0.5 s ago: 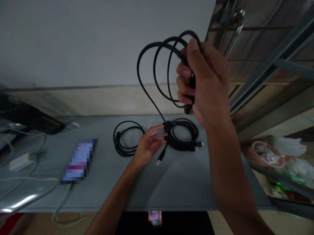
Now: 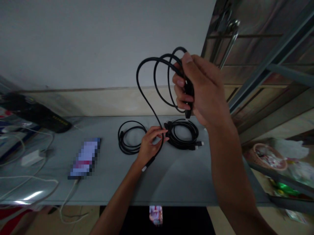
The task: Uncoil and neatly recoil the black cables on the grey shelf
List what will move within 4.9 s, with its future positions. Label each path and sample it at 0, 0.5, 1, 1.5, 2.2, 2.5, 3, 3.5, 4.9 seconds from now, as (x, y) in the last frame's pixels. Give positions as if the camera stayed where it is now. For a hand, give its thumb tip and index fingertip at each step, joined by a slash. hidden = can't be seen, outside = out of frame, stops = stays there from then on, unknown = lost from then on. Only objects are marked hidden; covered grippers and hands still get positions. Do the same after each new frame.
black cable with plugs: (162, 88) (155, 115) (163, 113) (183, 103) (169, 108) (148, 118) (150, 122) (146, 119) (134, 136)
right hand: (181, 37)/(177, 73) (159, 112)/(166, 119) (181, 67)/(178, 82) outside/(301, 12) (201, 52)/(180, 74) (151, 125)/(156, 134) (151, 137)/(148, 137) (150, 135)/(144, 130) unknown

